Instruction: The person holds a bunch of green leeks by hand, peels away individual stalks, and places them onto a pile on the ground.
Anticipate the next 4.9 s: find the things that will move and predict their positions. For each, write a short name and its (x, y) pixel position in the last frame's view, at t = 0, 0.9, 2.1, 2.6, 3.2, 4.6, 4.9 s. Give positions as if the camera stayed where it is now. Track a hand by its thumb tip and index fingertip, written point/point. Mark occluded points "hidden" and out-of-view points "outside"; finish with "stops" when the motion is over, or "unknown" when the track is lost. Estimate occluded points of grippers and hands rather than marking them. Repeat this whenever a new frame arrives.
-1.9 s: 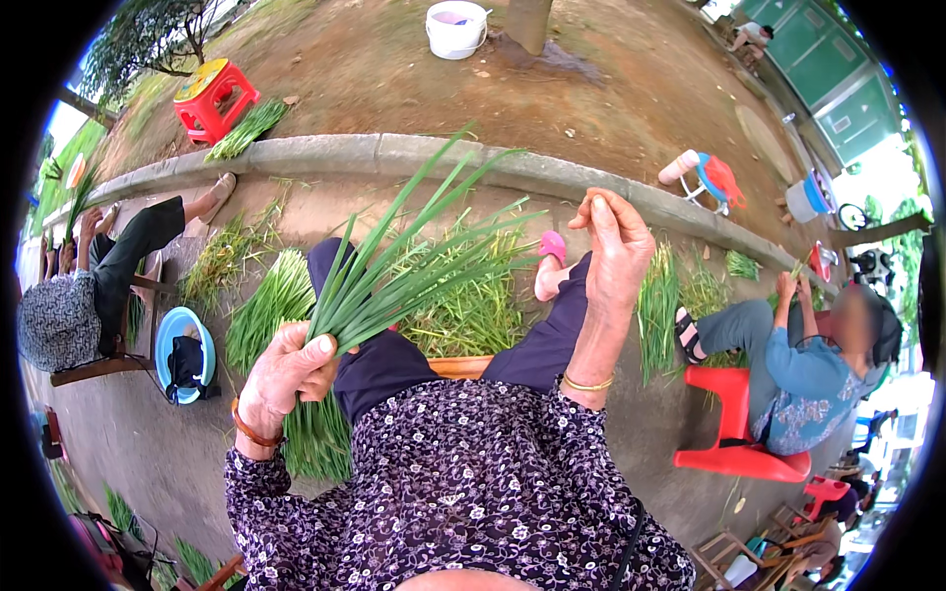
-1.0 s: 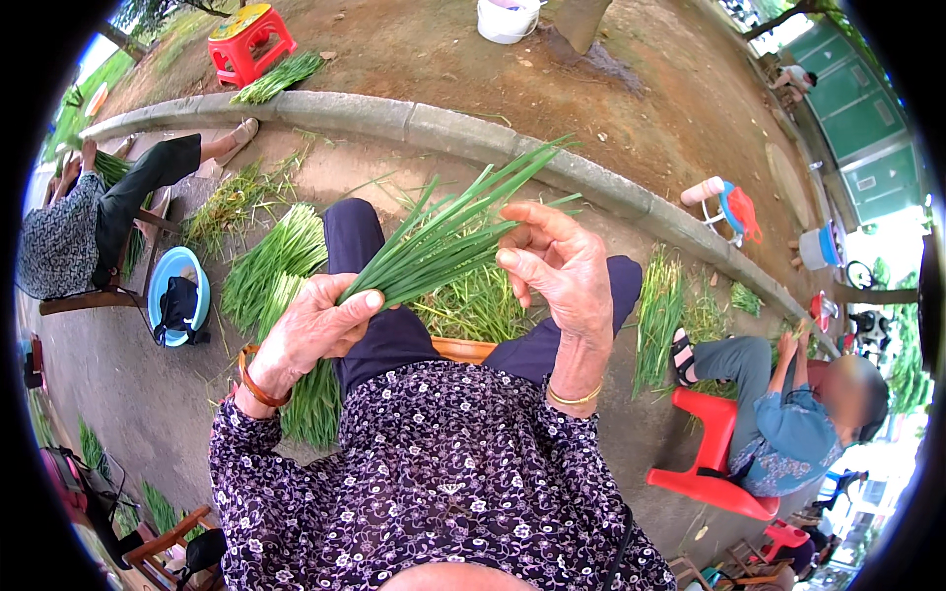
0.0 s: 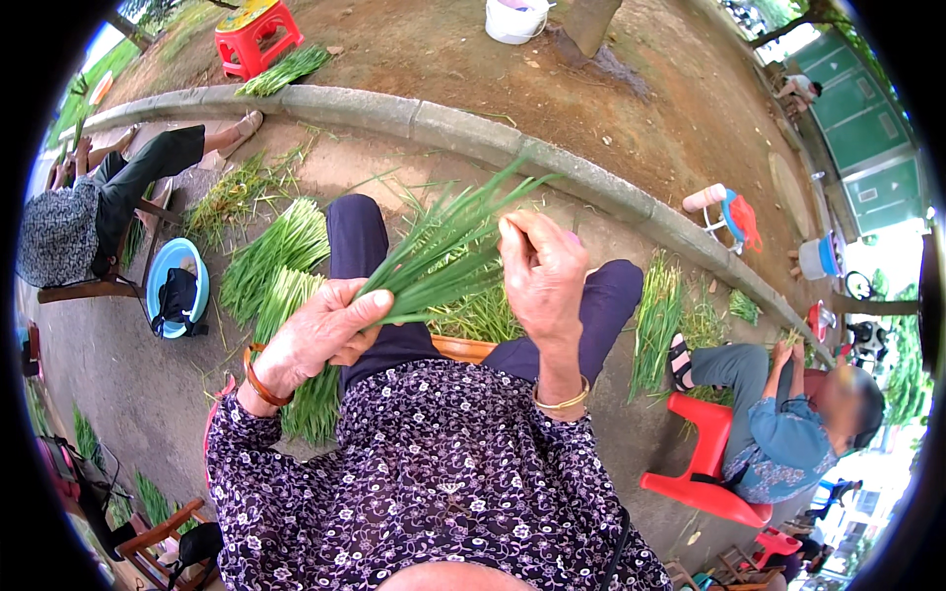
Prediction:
bunch of green leeks: (420, 266) (406, 259) (419, 265) (404, 255) (415, 261) (418, 272) (420, 271)
left hand: (387, 293)/(396, 318) (370, 286)/(369, 319) (383, 293)/(374, 319) (369, 284)/(374, 308) (375, 286)/(377, 319) (373, 288)/(381, 328) (375, 286)/(382, 329)
right hand: (508, 226)/(507, 220) (562, 218)/(553, 194) (512, 220)/(512, 212) (588, 225)/(571, 210) (522, 222)/(510, 208) (571, 211)/(558, 207) (568, 211)/(559, 206)

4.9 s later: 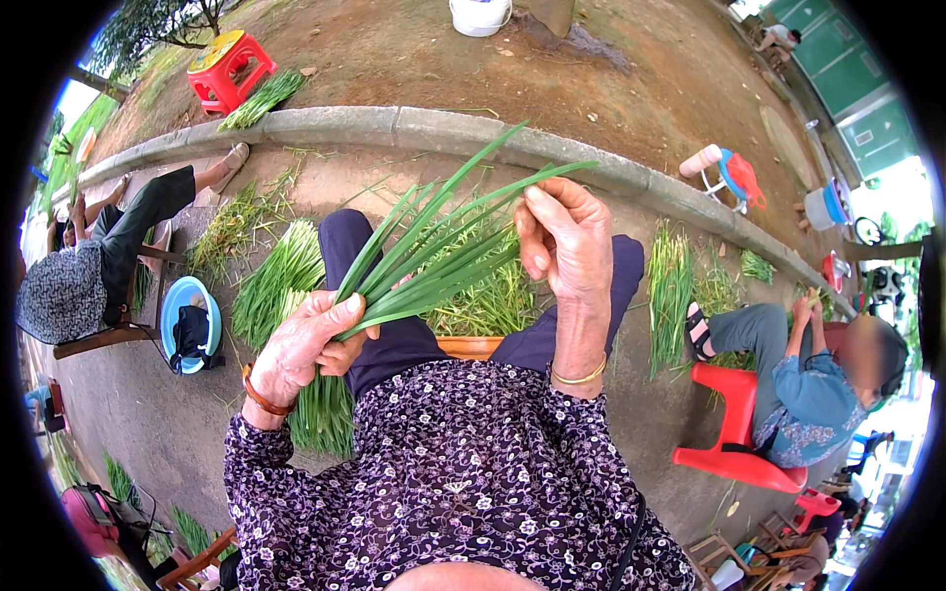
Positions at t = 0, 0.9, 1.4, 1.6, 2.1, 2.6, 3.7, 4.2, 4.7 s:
bunch of green leeks: (399, 275) (396, 266) (386, 275) (384, 274) (384, 276) (377, 270) (356, 267) (361, 272) (367, 273)
left hand: (357, 296)/(372, 337) (358, 298)/(362, 324) (356, 302)/(345, 321) (352, 304)/(354, 317) (353, 306)/(350, 322) (345, 296)/(343, 317) (318, 296)/(316, 320) (321, 303)/(322, 324) (326, 308)/(331, 323)
right hand: (538, 192)/(527, 189) (530, 187)/(523, 184) (531, 189)/(520, 177) (535, 187)/(522, 178) (550, 182)/(533, 175) (639, 185)/(625, 173) (600, 199)/(578, 183) (561, 200)/(538, 184) (558, 195)/(539, 180)

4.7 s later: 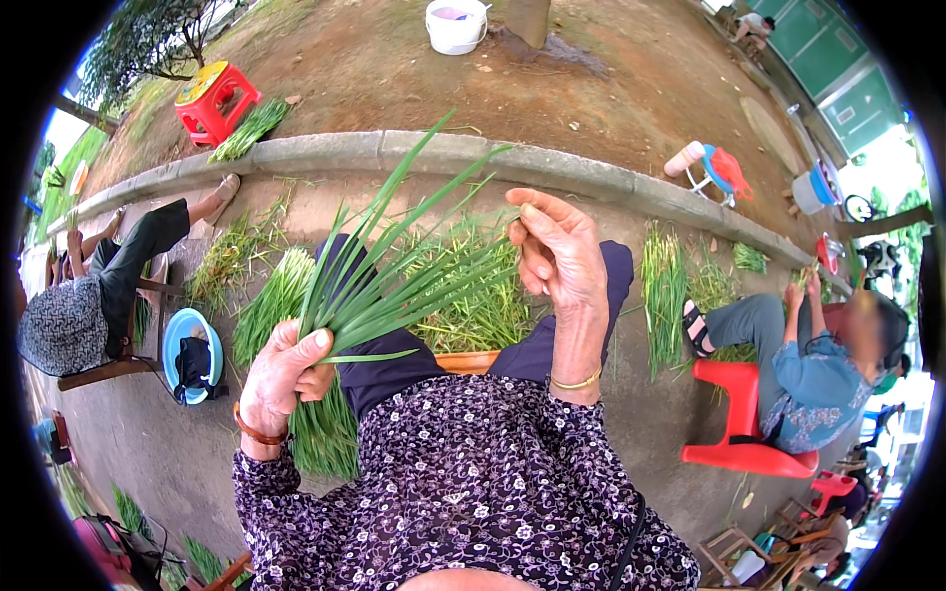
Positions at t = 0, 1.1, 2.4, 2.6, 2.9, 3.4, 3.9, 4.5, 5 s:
bunch of green leeks: (358, 298) (357, 303) (316, 287) (321, 279) (295, 278) (217, 311) (314, 267) (345, 256) (342, 232)
left hand: (321, 333)/(327, 348) (327, 335)/(326, 354) (321, 341)/(333, 335) (320, 337)/(328, 336) (300, 324)/(310, 333) (193, 272)/(211, 262) (221, 210)/(240, 203) (253, 211)/(276, 203) (252, 228)/(307, 179)
right hand: (534, 210)/(515, 197) (528, 224)/(523, 213) (525, 255)/(523, 254) (521, 262)/(515, 259) (496, 250)/(476, 248) (482, 259)/(476, 252) (529, 262)/(519, 241) (430, 295)/(435, 226) (475, 271)/(471, 250)

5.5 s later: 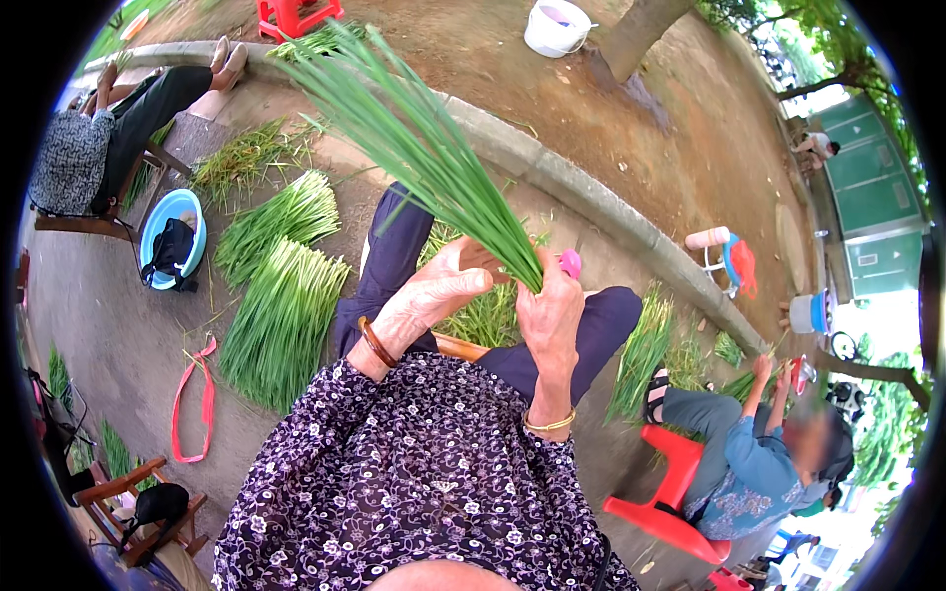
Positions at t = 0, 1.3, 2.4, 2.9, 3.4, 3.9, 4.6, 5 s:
bunch of green leeks: (436, 170) (395, 207) (415, 205) (444, 230) (455, 234) (457, 240) (438, 222) (432, 223)
left hand: (481, 274)/(515, 225) (370, 162)/(393, 201) (417, 223)/(386, 261) (429, 260)/(393, 296) (446, 269)/(399, 291) (457, 272)/(415, 290) (401, 226)/(398, 221) (387, 224)/(388, 216)
right hand: (522, 272)/(530, 249) (516, 269)/(520, 265) (513, 274)/(509, 267) (474, 274)/(458, 263) (529, 270)/(511, 270) (549, 282)/(532, 265) (551, 247)/(531, 239) (674, 278)/(656, 259)

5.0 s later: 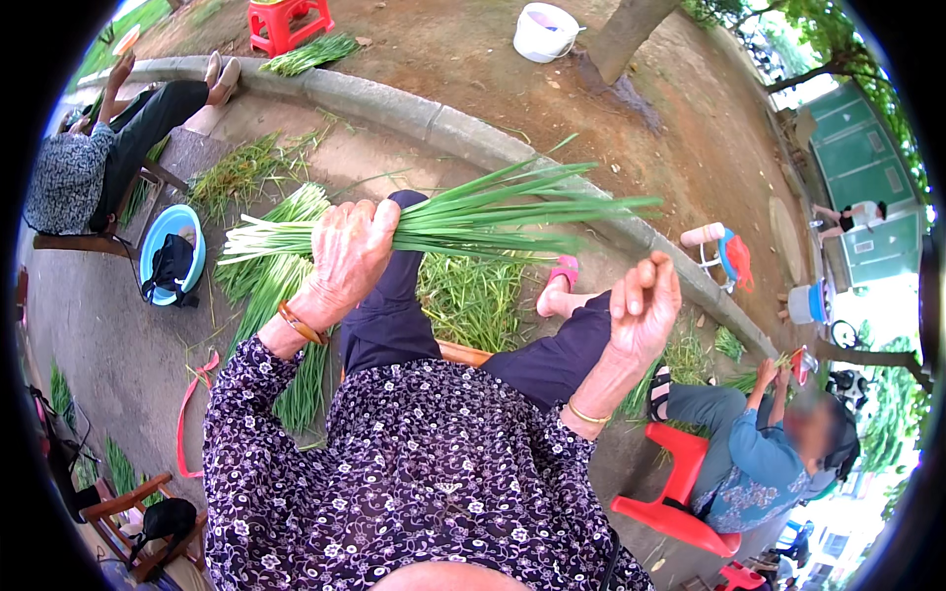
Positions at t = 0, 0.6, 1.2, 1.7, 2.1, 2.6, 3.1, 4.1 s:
bunch of green leeks: (429, 226) (442, 250) (453, 261) (451, 263) (446, 263) (455, 254) (435, 232) (422, 264)
left hand: (384, 229)/(384, 220) (413, 233)/(415, 217) (425, 246)/(434, 228) (424, 248)/(432, 228) (414, 249)/(425, 232) (403, 240)/(422, 216) (347, 220)/(385, 176) (351, 217)/(357, 186)
right hand: (672, 269)/(653, 251) (519, 265)/(520, 250) (479, 262)/(481, 247) (476, 265)/(481, 253) (472, 261)/(476, 252) (547, 234)/(548, 241) (612, 259)/(612, 257) (629, 256)/(622, 231)

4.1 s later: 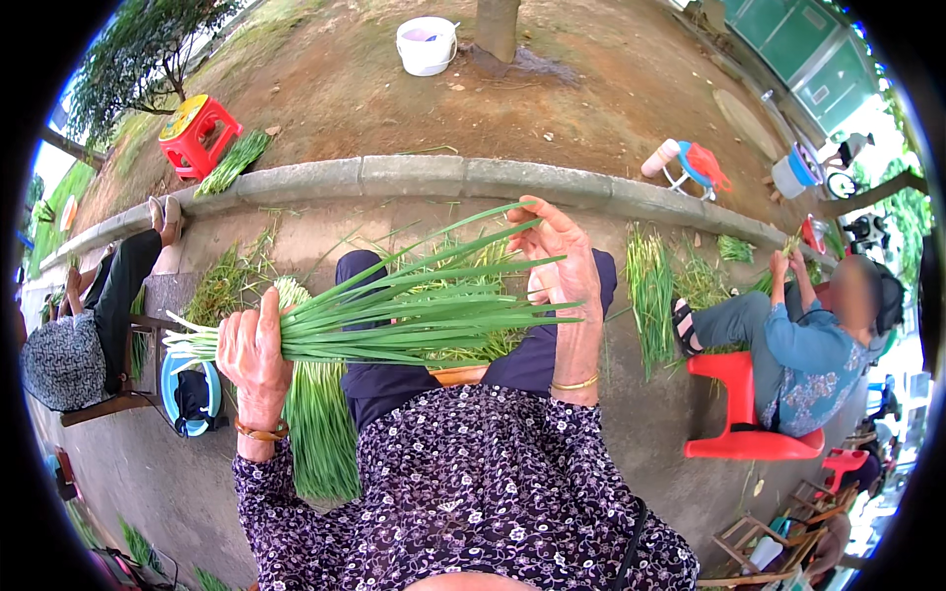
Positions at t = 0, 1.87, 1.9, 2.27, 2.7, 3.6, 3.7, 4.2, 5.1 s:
bunch of green leeks: (355, 321) (353, 330) (353, 330) (331, 322) (314, 309) (310, 310) (306, 311) (160, 344) (288, 320)
left hand: (284, 308)/(270, 284) (280, 318)/(270, 295) (281, 317)/(270, 295) (256, 323)/(246, 297) (235, 325)/(223, 295) (233, 328)/(216, 298) (233, 329)/(214, 300) (149, 322)/(164, 311) (236, 304)/(264, 296)
right hand: (541, 224)/(526, 203) (534, 227)/(533, 223) (534, 226)/(535, 223) (558, 221)/(561, 220) (546, 224)/(543, 214) (520, 237)/(518, 229) (530, 231)/(528, 229) (559, 239)/(544, 241) (387, 304)/(374, 260)

